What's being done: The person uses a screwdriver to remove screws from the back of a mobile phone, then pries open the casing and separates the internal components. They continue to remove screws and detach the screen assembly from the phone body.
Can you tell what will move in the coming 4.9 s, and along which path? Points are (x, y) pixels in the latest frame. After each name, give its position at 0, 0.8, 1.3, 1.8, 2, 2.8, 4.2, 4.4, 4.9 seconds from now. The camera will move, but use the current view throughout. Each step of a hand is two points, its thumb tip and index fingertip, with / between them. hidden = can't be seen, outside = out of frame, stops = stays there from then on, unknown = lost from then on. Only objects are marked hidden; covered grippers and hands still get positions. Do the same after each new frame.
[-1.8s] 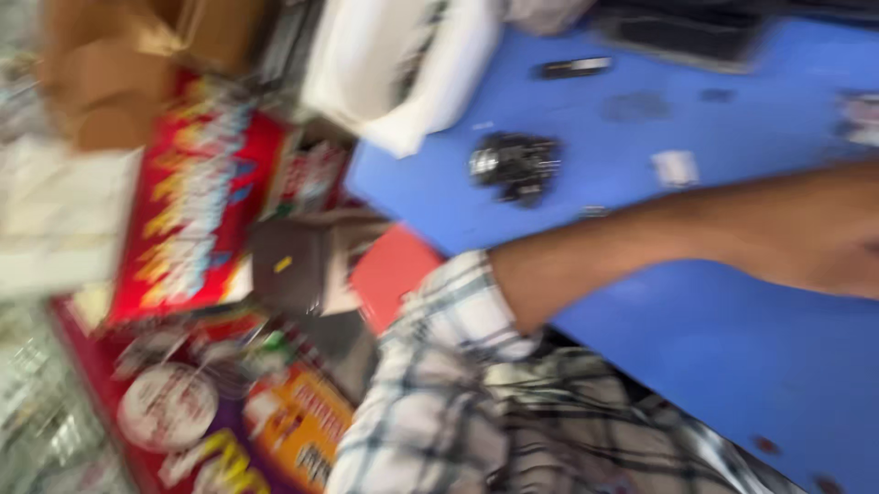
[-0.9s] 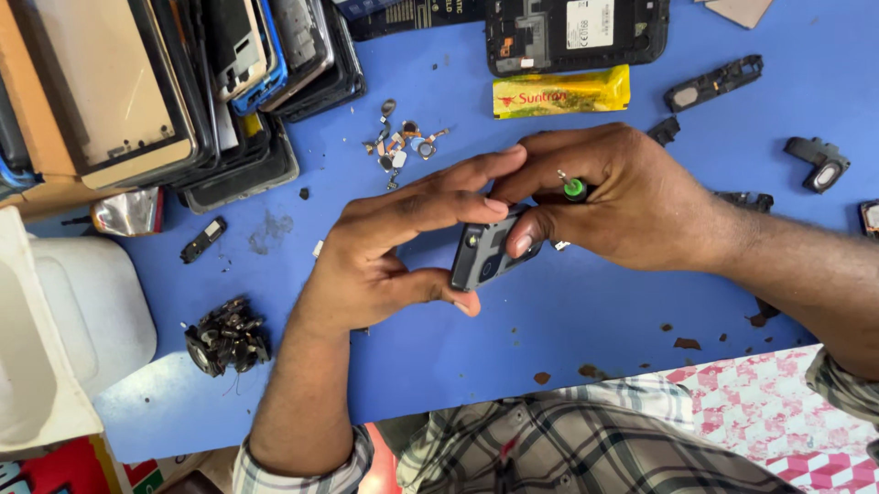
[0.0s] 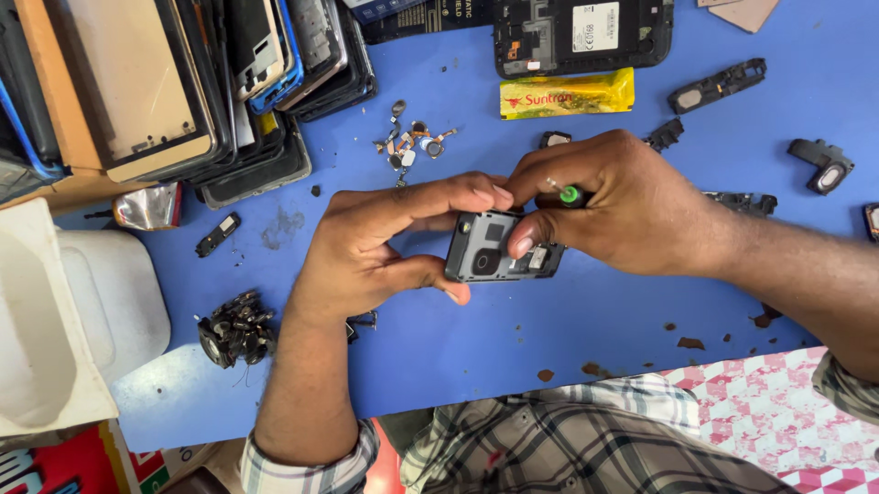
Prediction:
green-handled screwdriver: (569, 196) (573, 174) (600, 160) (587, 171) (590, 173) (517, 172) (524, 196) (507, 183) (574, 163)
gray phone back housing: (504, 247) (484, 239) (487, 202) (463, 172) (465, 172) (408, 157) (433, 188) (409, 172) (466, 180)
black phone front cover with keypad: hidden (464, 232) hidden hidden hidden (462, 161) hidden hidden (456, 161)
left hand: (473, 291)/(483, 195) (462, 279)/(454, 184) (479, 272)/(485, 161) (467, 195)/(432, 152) (469, 187)/(439, 153) (378, 147)/(411, 136) (399, 193)/(430, 146) (376, 175)/(397, 151) (463, 204)/(433, 175)
right hand: (515, 243)/(502, 221) (509, 239)/(497, 219) (510, 215)/(502, 182) (499, 194)/(500, 170) (500, 190)/(503, 171) (522, 186)/(492, 117) (516, 202)/(509, 172) (519, 199)/(510, 169) (514, 183)/(524, 136)

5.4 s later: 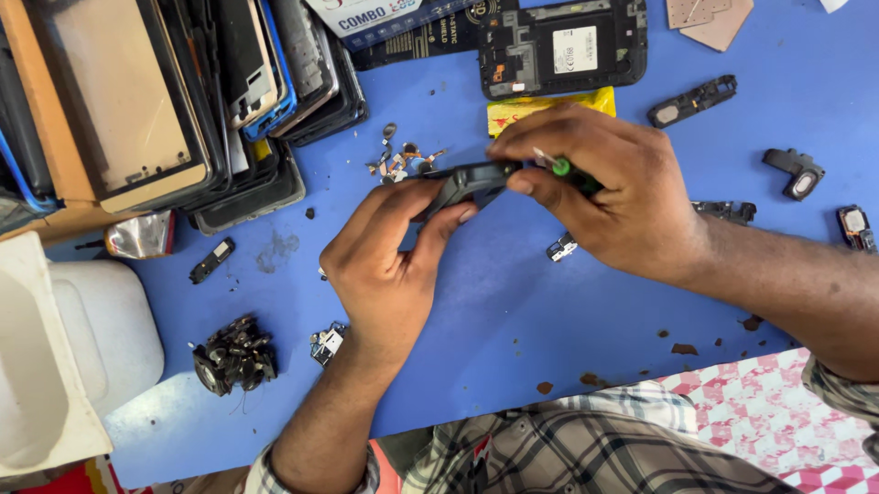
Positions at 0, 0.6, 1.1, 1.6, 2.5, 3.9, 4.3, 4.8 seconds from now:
green-handled screwdriver: (562, 167) (464, 165) (465, 151) (464, 155) (545, 147) (593, 128) (552, 176) (526, 205)
gray phone back housing: (464, 188) (427, 160) (432, 158) (437, 157) (409, 167) (504, 168) (517, 234) (504, 251)
black phone front cover with keypad: (446, 173) (396, 138) (384, 144) (379, 144) (409, 112) (409, 112) (416, 120) (404, 114)
phone circuit board with screen: hidden hidden hidden hidden hidden (497, 169) (518, 234) (504, 251)
left hand: (465, 202)/(437, 181) (428, 177)/(395, 161) (425, 177)/(396, 152) (418, 175)/(402, 154) (420, 173)/(390, 162) (497, 225)/(444, 168) (417, 173)/(370, 139) (405, 164)/(343, 121)
right hand: (514, 179)/(515, 143) (515, 203)/(471, 158) (517, 191)/(476, 146) (519, 193)/(475, 148) (536, 159)/(530, 120) (538, 151)/(540, 111) (523, 201)/(504, 164) (509, 221)/(493, 187)

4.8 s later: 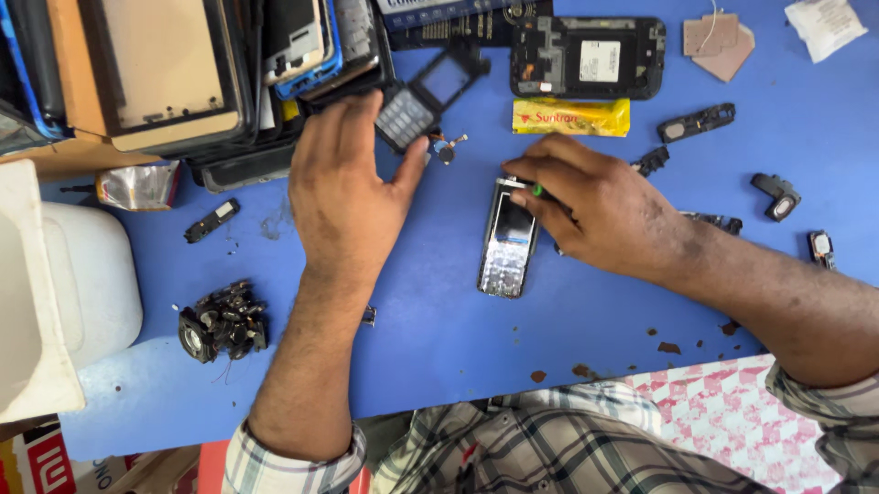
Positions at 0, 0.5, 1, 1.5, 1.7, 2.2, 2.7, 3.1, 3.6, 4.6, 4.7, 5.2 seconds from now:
green-handled screwdriver: (537, 191) (681, 75) (657, 47) (643, 56) (592, 128) (611, 156) (633, 146) (616, 168) (609, 154) (589, 172) (595, 171) (587, 187)
gray phone back housing: (508, 237) (507, 236) (507, 236) (523, 221) (519, 206) (502, 185) (512, 179) (509, 179) (502, 189) (505, 174) (502, 159) (492, 149)
black phone front cover with keypad: (429, 96) (507, 117) (578, 43) (580, 50) stops
phone circuit board with screen: (508, 237) (505, 237) (505, 237) (520, 224) (515, 211) (519, 193) (532, 192) (533, 192) (533, 190) (540, 175) (544, 171) (543, 150)
left hand: (422, 144)/(373, 92) (468, 165)/(438, 99) (504, 184)/(478, 128) (547, 252)/(525, 155) (537, 235)/(528, 141) (538, 207)/(506, 145) (517, 204)/(509, 168) (513, 200)/(504, 166) (507, 186)/(503, 155) (504, 182)/(495, 146) (501, 179)/(488, 143) (496, 170)/(479, 133)
right hand: (520, 205)/(507, 171) (583, 115)/(629, 20) (609, 82)/(623, 26) (597, 90)/(625, 29) (567, 138)/(586, 85) (548, 181)/(547, 128) (556, 173)/(559, 107) (552, 174)/(553, 123) (551, 164)/(546, 116) (545, 162)/(542, 106) (545, 164)/(548, 117) (547, 187)/(557, 126)

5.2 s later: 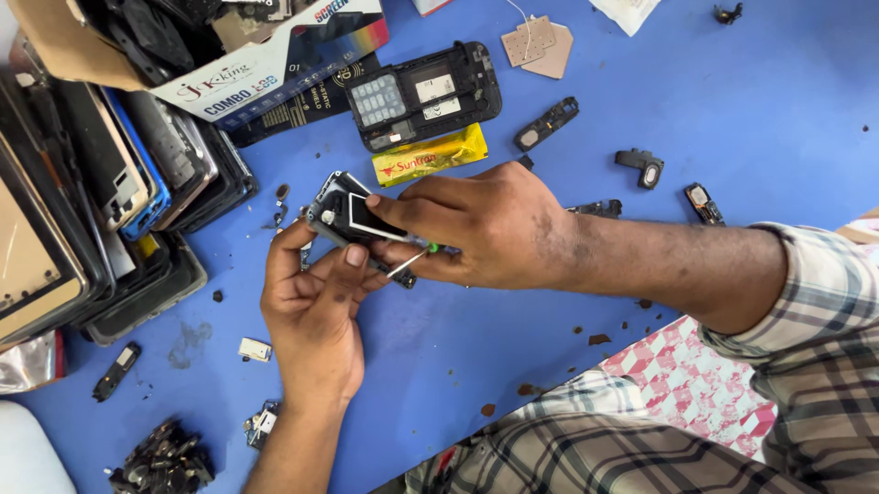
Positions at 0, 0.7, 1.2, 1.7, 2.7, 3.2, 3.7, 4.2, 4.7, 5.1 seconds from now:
green-handled screwdriver: (433, 248) (453, 177) (476, 138) (509, 97) (450, 248) (446, 244) (444, 232) (446, 233) (446, 234) (401, 181)
gray phone back housing: (349, 226) (285, 228) (253, 234) (374, 288) (357, 289) stops
phone circuit board with screen: (385, 222) (414, 218) (422, 164) (456, 131) (386, 261) (386, 261) (393, 274) (396, 279) (397, 281) (388, 276)
left hand: (354, 249)/(329, 218) (250, 244)/(253, 214) (216, 254)/(230, 237) (362, 272)/(355, 264) (379, 291)/(332, 244) (367, 280)/(345, 246) (356, 270)/(358, 259) (367, 283)/(362, 264) (366, 284)/(362, 266) (347, 275)/(347, 262)
right hand: (400, 257)/(378, 206) (412, 206)/(410, 218) (426, 154)/(420, 167) (467, 95)/(462, 120) (413, 283)/(402, 252) (412, 290)/(400, 263) (411, 274)/(400, 260) (408, 274)/(406, 263) (411, 275)/(407, 266) (405, 215)/(382, 187)

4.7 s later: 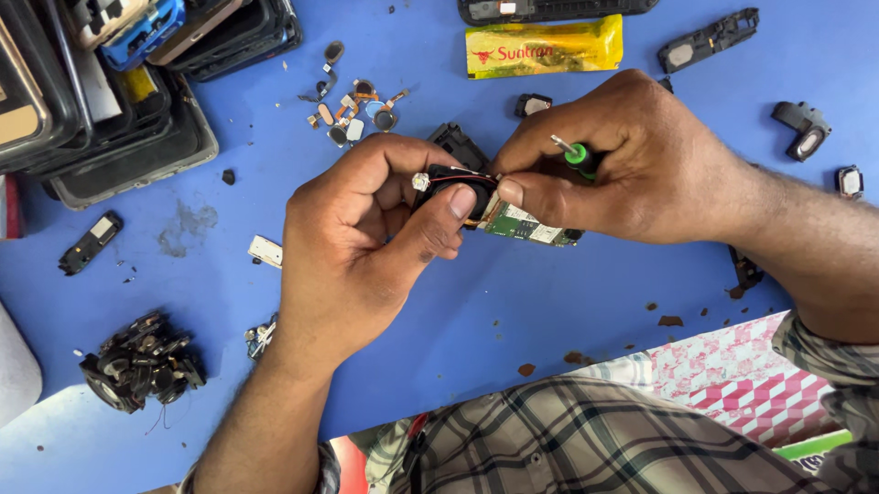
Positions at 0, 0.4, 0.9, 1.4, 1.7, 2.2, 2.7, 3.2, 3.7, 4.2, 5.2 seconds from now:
green-handled screwdriver: (578, 155) (565, 56) (480, 157) (488, 158) (567, 164) (559, 160) (563, 156) stops
phone circuit board with screen: (496, 204) (493, 195) (440, 144) (440, 139) (438, 136) (439, 145) (435, 138) (439, 139) (439, 138) (436, 131) (444, 141)
left hand: (465, 201)/(457, 172) (438, 181)/(435, 161) (389, 157)/(380, 129) (395, 163)/(380, 132) (391, 162)/(374, 135) (392, 164)/(377, 139) (388, 157)/(377, 137) (403, 160)/(379, 132) (399, 158)/(377, 139) (390, 151)/(375, 135) (399, 162)/(380, 133)
right hand: (511, 199)/(504, 185) (559, 114)/(522, 58) (520, 167)/(515, 143) (533, 175)/(501, 145) (545, 177)/(510, 142) (526, 172)/(494, 135) (535, 163)/(503, 131) (528, 165)/(496, 132) (528, 164)/(497, 133) (532, 159)/(500, 126) (520, 152)/(495, 132)

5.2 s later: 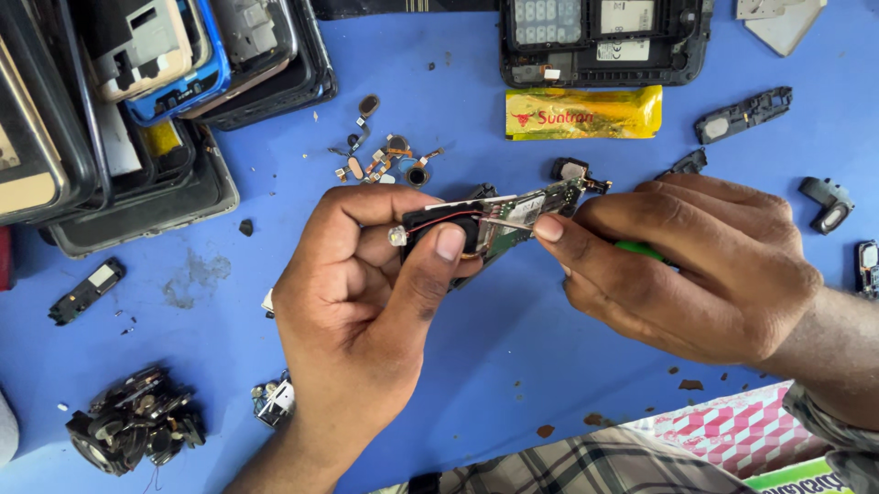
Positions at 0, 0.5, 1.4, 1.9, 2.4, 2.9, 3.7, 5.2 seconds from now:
green-handled screwdriver: (615, 243) (618, 247) (611, 237) (609, 241) (608, 242) (588, 222) (619, 189) (652, 322)
phone circuit board with screen: (493, 220) (492, 220) (471, 195) (475, 202) (472, 196) (468, 197) (506, 204) (535, 252)
left hand: (445, 239)/(424, 206) (442, 234)/(423, 202) (445, 217)/(409, 192) (449, 223)/(413, 197) (451, 213)/(416, 192) (426, 214)/(398, 183) (451, 224)/(435, 182) (500, 293)/(468, 202)
right hand: (566, 231)/(550, 218) (576, 233)/(552, 218) (571, 237)/(547, 222) (567, 241)/(550, 226) (565, 236)/(551, 219) (595, 214)/(596, 187) (555, 222)/(581, 175) (585, 255)/(584, 246)

